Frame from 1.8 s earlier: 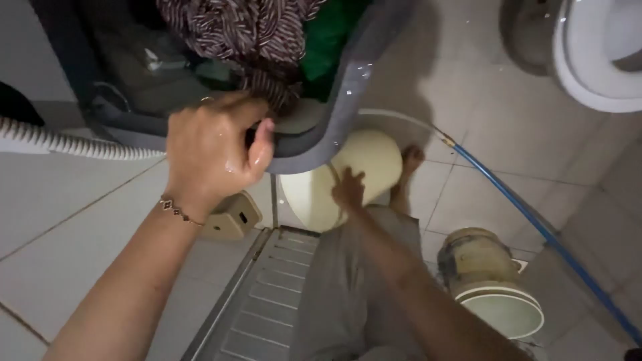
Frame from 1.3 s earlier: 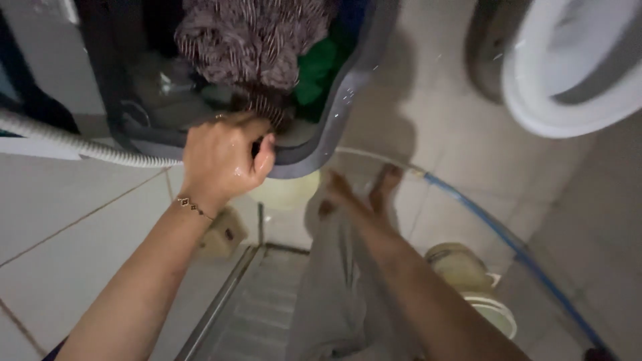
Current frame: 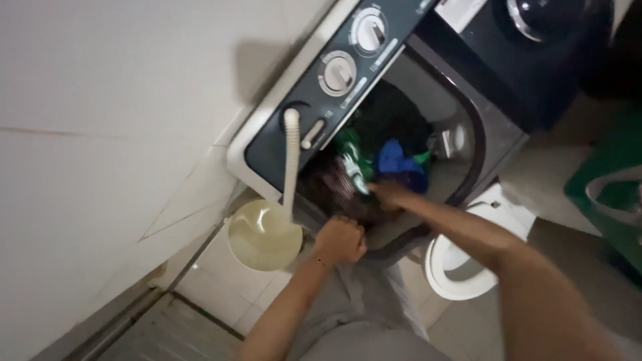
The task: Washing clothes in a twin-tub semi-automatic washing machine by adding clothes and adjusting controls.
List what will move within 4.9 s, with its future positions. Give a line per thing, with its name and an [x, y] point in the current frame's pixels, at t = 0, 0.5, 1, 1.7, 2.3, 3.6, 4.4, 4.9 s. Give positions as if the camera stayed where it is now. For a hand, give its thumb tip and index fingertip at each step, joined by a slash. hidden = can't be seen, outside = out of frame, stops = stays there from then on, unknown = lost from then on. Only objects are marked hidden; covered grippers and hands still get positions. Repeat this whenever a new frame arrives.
maroon striped garment: [336, 191] [356, 186] [360, 182] [358, 159] [358, 182] [364, 192] stops
green garment with white lettering: [353, 165] [390, 160] [394, 158] [399, 155] [396, 162] [401, 171] stops
blue garment: [399, 165] [428, 188] stops
white wash timer knob: [338, 73] [338, 73] [338, 73] [338, 73] [338, 73] [352, 95] [360, 104] [360, 104]
left hand: [362, 241]/[351, 237] [363, 234]/[349, 238] [362, 236]/[349, 239] [363, 239]/[353, 239] [360, 232]/[348, 234] [336, 237]/[332, 228] [331, 231]/[314, 236] [329, 221]/[316, 226]
right hand: [383, 203]/[364, 185] [368, 198]/[351, 176] [374, 180]/[360, 174] [364, 175]/[356, 166] [379, 207]/[361, 199] [340, 78]/[360, 74] [476, 116]/[473, 113] [500, 161]/[506, 159]

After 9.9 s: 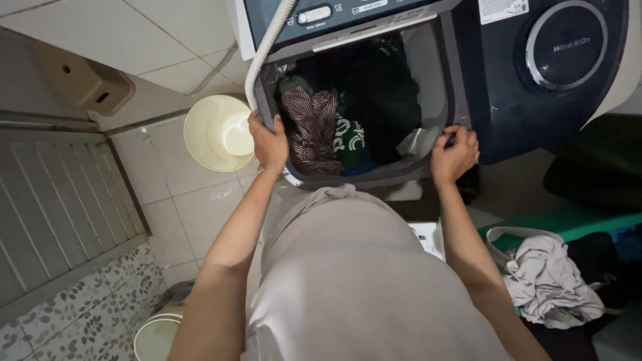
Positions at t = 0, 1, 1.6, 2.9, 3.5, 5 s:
green garment with white lettering: [349, 138] [349, 138] [397, 99] [322, 147] [322, 147] [406, 80]
black garment with orange-red patches: hidden hidden hidden [365, 68] [375, 82] [324, 101]
left hand: [276, 116]/[256, 110] [279, 104]/[260, 99] [283, 108]/[261, 101] [286, 120]/[266, 116] [275, 102]/[255, 94] [290, 110]/[268, 105]
right hand: [444, 137]/[447, 133] [299, 144]/[303, 116] [378, 116]/[399, 92] [341, 167]/[335, 151] [370, 125]/[370, 99] [475, 80]/[469, 48]

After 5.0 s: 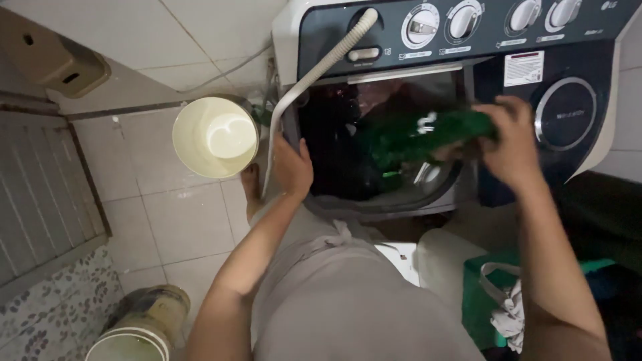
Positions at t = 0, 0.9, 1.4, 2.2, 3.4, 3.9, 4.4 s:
green garment with white lettering: [426, 132] [378, 110] stops
black garment with orange-red patches: [336, 135] [351, 153] [344, 156] [367, 145] [362, 116] stops
dark garment: hidden hidden hidden hidden [339, 167] [368, 169] [407, 160]
left hand: [302, 140]/[280, 132] [297, 140]/[275, 131] [303, 140]/[278, 130] [300, 137]/[278, 126] [289, 126]/[267, 115] [307, 126]/[289, 120] [310, 133]/[289, 127]
right hand: [485, 141]/[485, 114] [392, 153]/[393, 154] [449, 132]/[443, 124] [341, 174]/[333, 171] [335, 161]/[336, 155] [384, 176]/[378, 163] [451, 164]/[451, 148]

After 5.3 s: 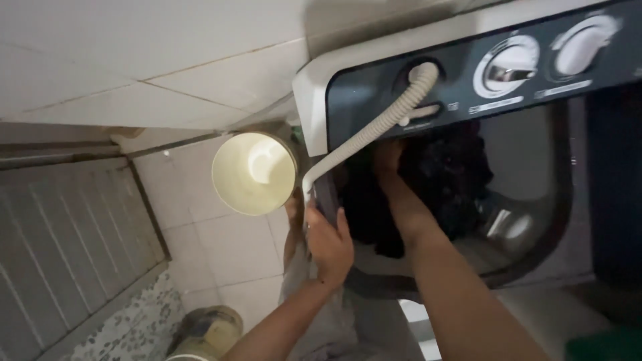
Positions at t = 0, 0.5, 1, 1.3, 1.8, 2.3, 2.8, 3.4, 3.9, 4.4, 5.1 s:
green garment with white lettering: [407, 194] [422, 196] outside outside stops
black garment with orange-red patches: [437, 201] [437, 201] [437, 201] [426, 245] [364, 221] stops
left hand: [339, 210]/[312, 197] [349, 209]/[323, 197] [351, 218]/[326, 211] [352, 221]/[321, 213] [349, 227]/[325, 217] [346, 220]/[322, 215] stops
right hand: [377, 145]/[384, 130] [427, 194]/[418, 177] [556, 257]/[574, 214] [434, 274]/[422, 230] [531, 267]/[539, 249] [514, 265]/[509, 258] stops

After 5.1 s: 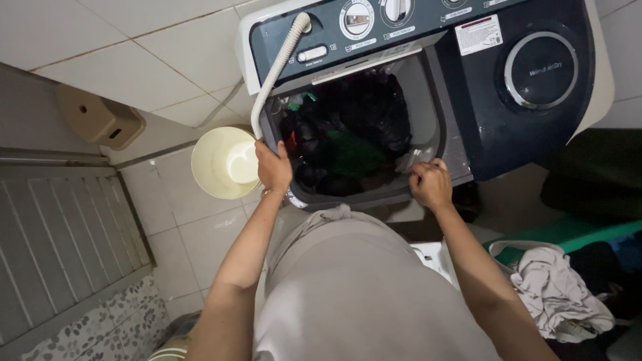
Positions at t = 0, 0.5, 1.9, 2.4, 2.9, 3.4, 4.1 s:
right hand: [416, 174]/[412, 174] [415, 173]/[411, 173] [414, 174]/[410, 174] [414, 174]/[410, 174] [414, 174]/[410, 173] [414, 174]/[411, 173] [379, 168]/[375, 166]

